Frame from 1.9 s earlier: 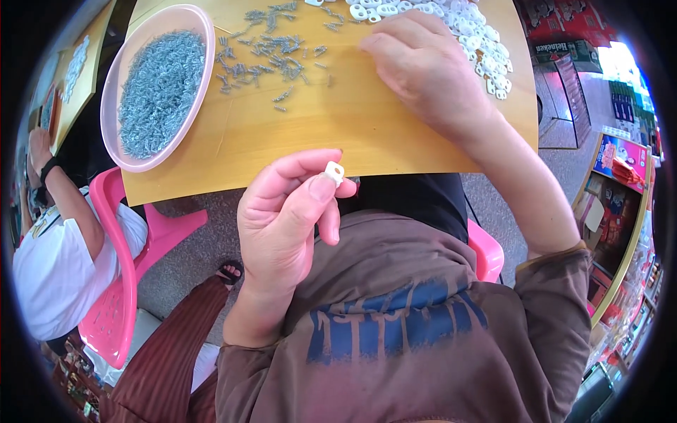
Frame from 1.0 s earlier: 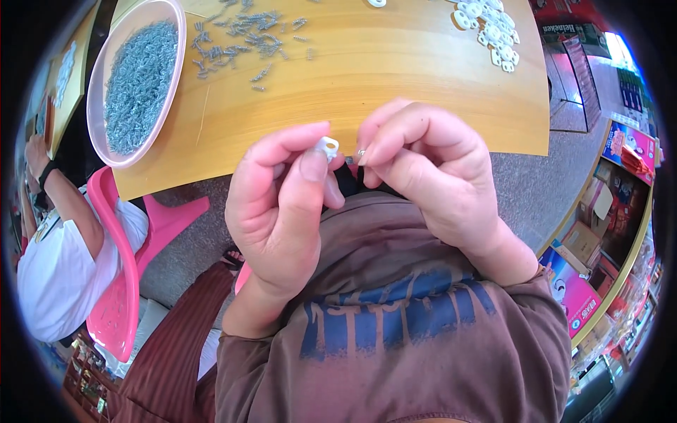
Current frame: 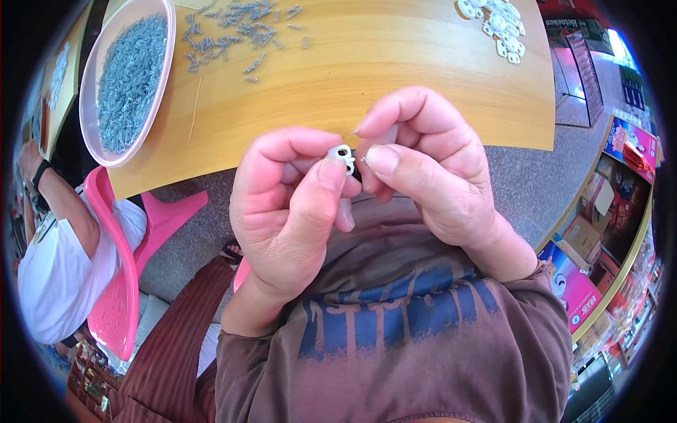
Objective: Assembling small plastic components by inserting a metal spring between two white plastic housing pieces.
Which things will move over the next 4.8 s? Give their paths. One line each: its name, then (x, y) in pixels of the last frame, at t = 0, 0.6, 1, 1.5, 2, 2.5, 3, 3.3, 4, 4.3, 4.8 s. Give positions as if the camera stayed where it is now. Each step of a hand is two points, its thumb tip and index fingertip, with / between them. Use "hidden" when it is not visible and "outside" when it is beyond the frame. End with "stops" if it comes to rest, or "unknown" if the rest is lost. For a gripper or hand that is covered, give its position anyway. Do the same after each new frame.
white two-hole plastic insert: (342, 159) (345, 162) (347, 157) (330, 146) (327, 151) (307, 140) (309, 148) (313, 146) (313, 148) (316, 149) (310, 149)
small metal spring: (362, 160) (356, 154) (352, 150) (347, 145) (332, 141) (319, 139) (321, 146) (328, 145) (327, 147) (332, 148) (326, 148)
white oval plastic housing: (465, 8) (465, 8) (465, 8) (465, 8) (465, 8) (465, 8) (445, 20) (437, 21) (435, 67) (430, 76) (393, 129)
white two-hole plastic insert: hidden hidden hidden hidden (480, 11) (480, 11) (444, 21) (439, 19) stops
left hand: (333, 171)/(327, 139) (341, 174)/(331, 143) (338, 167)/(333, 142) (315, 153)/(314, 129) (321, 164)/(315, 143) (299, 145)/(295, 124) (297, 153)/(296, 129) (301, 148)/(304, 126) (304, 150)/(303, 129) (303, 150)/(306, 128) (296, 155)/(296, 127)
right hand: (381, 154)/(365, 125) (373, 166)/(360, 137) (369, 161)/(356, 133) (376, 153)/(358, 122) (356, 151)/(351, 152) (447, 59)/(457, 38) (447, 48)/(446, 33) (446, 48)/(442, 32) (429, 85)/(425, 65) (432, 73)/(394, 66) (403, 118)/(373, 109)

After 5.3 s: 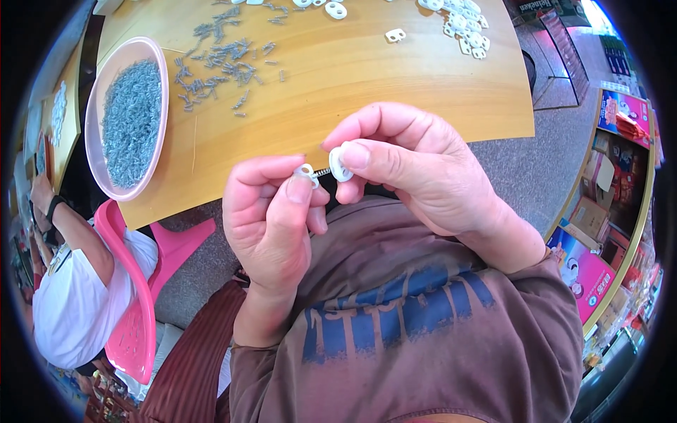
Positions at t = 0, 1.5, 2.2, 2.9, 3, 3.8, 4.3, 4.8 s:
white two-hole plastic insert: (307, 174) (314, 180) (318, 179) (323, 184) (324, 183) (330, 193) (333, 203) (340, 211)
white oval plastic housing: (340, 163) (331, 175) (336, 168) (336, 167) (336, 166) (338, 174) (339, 185) (347, 192)
left hand: (295, 179)/(289, 159) (309, 189)/(298, 169) (313, 196)/(300, 161) (323, 201)/(303, 167) (325, 203)/(304, 165) (333, 210)/(292, 165) (345, 215)/(318, 159) (347, 224)/(318, 163)
right hand: (356, 146)/(332, 144) (340, 166)/(322, 163) (360, 169)/(333, 149) (357, 176)/(331, 156) (355, 179)/(330, 158) (365, 180)/(333, 167) (354, 198)/(340, 179) (366, 210)/(351, 185)

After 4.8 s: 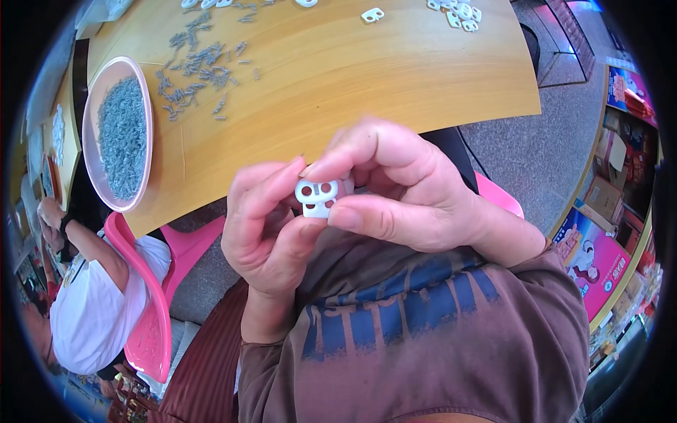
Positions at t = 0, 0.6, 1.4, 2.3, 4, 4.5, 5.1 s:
white two-hole plastic insert: (316, 209) (316, 204) (325, 216) (334, 220) (334, 209) (329, 189) hidden
white oval plastic housing: (316, 190) (315, 187) (325, 205) (336, 209) (334, 199) (328, 182) hidden
left hand: (325, 222)/(290, 161) (321, 218)/(291, 164) (318, 237)/(305, 183) (328, 242)/(314, 188) (333, 222)/(320, 176) (316, 196)/(317, 167) unknown
right hand: (341, 207)/(321, 182) (333, 208)/(314, 173) (345, 226)/(324, 195) (354, 230)/(336, 196) (353, 221)/(338, 189) (340, 205)/(326, 170) (364, 125)/(353, 85)

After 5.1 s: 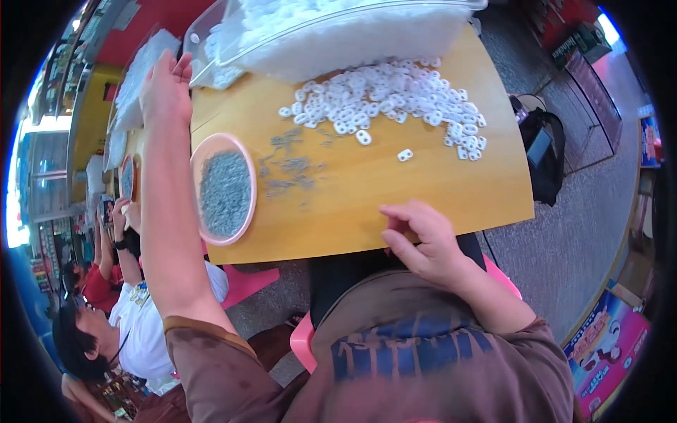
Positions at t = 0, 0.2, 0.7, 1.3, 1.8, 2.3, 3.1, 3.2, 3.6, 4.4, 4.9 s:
white two-hole plastic insert: (405, 155) (405, 155) (405, 155) (411, 159) (385, 234) (388, 242) (332, 248) (332, 249) (328, 249) (302, 249) (307, 257)
small metal spring: (326, 177) (326, 177) (326, 177) (326, 177) (326, 177) (326, 177) (326, 177) (326, 177) (325, 194) (322, 234) (319, 257)
left hand: (172, 51)/(172, 54) (201, 81)/(196, 74) (400, 163)/(399, 150) (405, 161)/(401, 155) (378, 235)/(380, 216) (374, 247)/(380, 225) (323, 246)/(332, 240) (323, 247)/(331, 241) (321, 249)/(330, 241) (298, 253)/(304, 237) (302, 261)/(308, 244)
right hand: (392, 236)/(388, 212) (389, 236)/(386, 220) (384, 243)/(382, 230) (390, 239)/(388, 227) (398, 241)/(396, 219) (395, 249)/(394, 232) (358, 196)/(352, 187) (354, 189)/(347, 180) (338, 182)/(323, 172) (323, 236)/(313, 207) (326, 258)/(313, 231)

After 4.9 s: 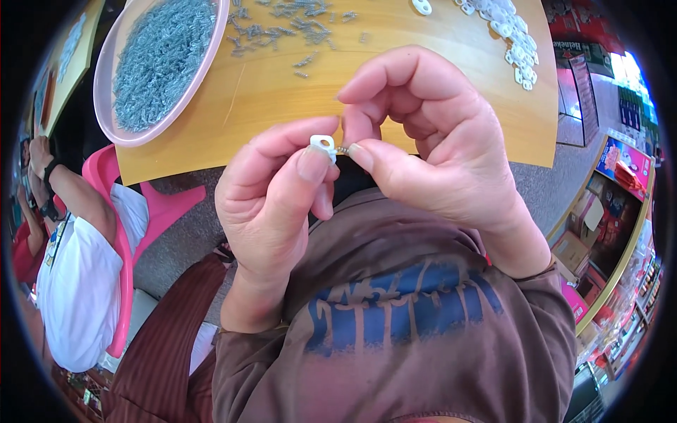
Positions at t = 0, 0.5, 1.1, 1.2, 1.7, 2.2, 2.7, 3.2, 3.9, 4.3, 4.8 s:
white two-hole plastic insert: (324, 148) (326, 144) (324, 140) (321, 138) (334, 142) (350, 149) (347, 143) (339, 145) (319, 138) (313, 130) (319, 136)
small metal spring: (342, 150) (343, 147) (344, 141) (340, 140) (349, 140) (359, 140) (368, 140) (351, 138) (333, 136) (326, 126) (332, 131)
left hand: (313, 155)/(321, 122) (319, 152)/(320, 120) (330, 152)/(323, 121) (327, 151)/(320, 123) (325, 151)/(333, 117) (342, 156)/(347, 129) (332, 150)/(343, 124) (332, 155)/(341, 131) (308, 141)/(323, 122) (302, 132)/(318, 113) (306, 138)/(322, 119)
right hand: (364, 152)/(351, 94) (366, 145)/(350, 97) (361, 138)/(355, 100) (357, 138)/(355, 103) (370, 145)/(375, 113) (375, 153)/(376, 126) (380, 162)/(378, 113) (370, 150)/(371, 145) (412, 116)/(415, 99) (503, 39)/(506, 23) (518, 46)/(506, 36)

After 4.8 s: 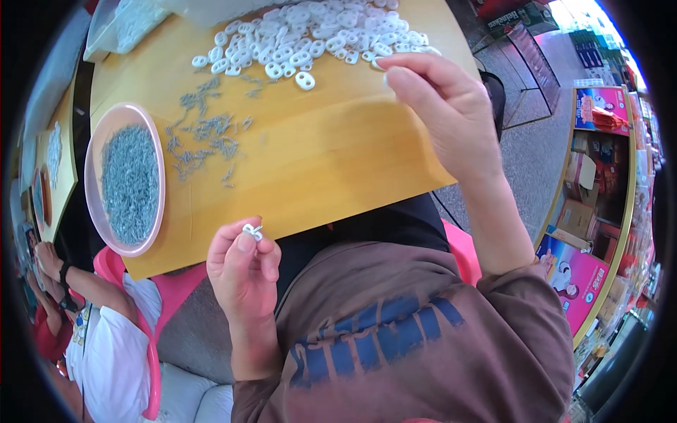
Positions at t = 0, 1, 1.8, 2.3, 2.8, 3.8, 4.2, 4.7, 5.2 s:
white two-hole plastic insert: (252, 232) (273, 243) (274, 244) (276, 243) (280, 244) (289, 247) (289, 247) (289, 247) (298, 243)
small metal spring: (258, 227) (284, 241) (285, 242) (287, 240) hidden hidden hidden hidden hidden
white oval plastic housing: (386, 77) (309, 220) (308, 224) (303, 234) (299, 240) (304, 237) (305, 239) (304, 241) (304, 235)
left hand: (242, 237)/(251, 217) (257, 245)/(272, 227) (261, 246)/(272, 231) (264, 248)/(270, 219) unknown
right hand: (397, 78)/(387, 71) (325, 216)/(293, 203) (324, 217)/(291, 204) (311, 241)/(294, 208) (308, 253)/(290, 218) (313, 251)/(293, 222) (314, 253)/(293, 226) (312, 255)/(292, 228) (320, 247)/(292, 224)

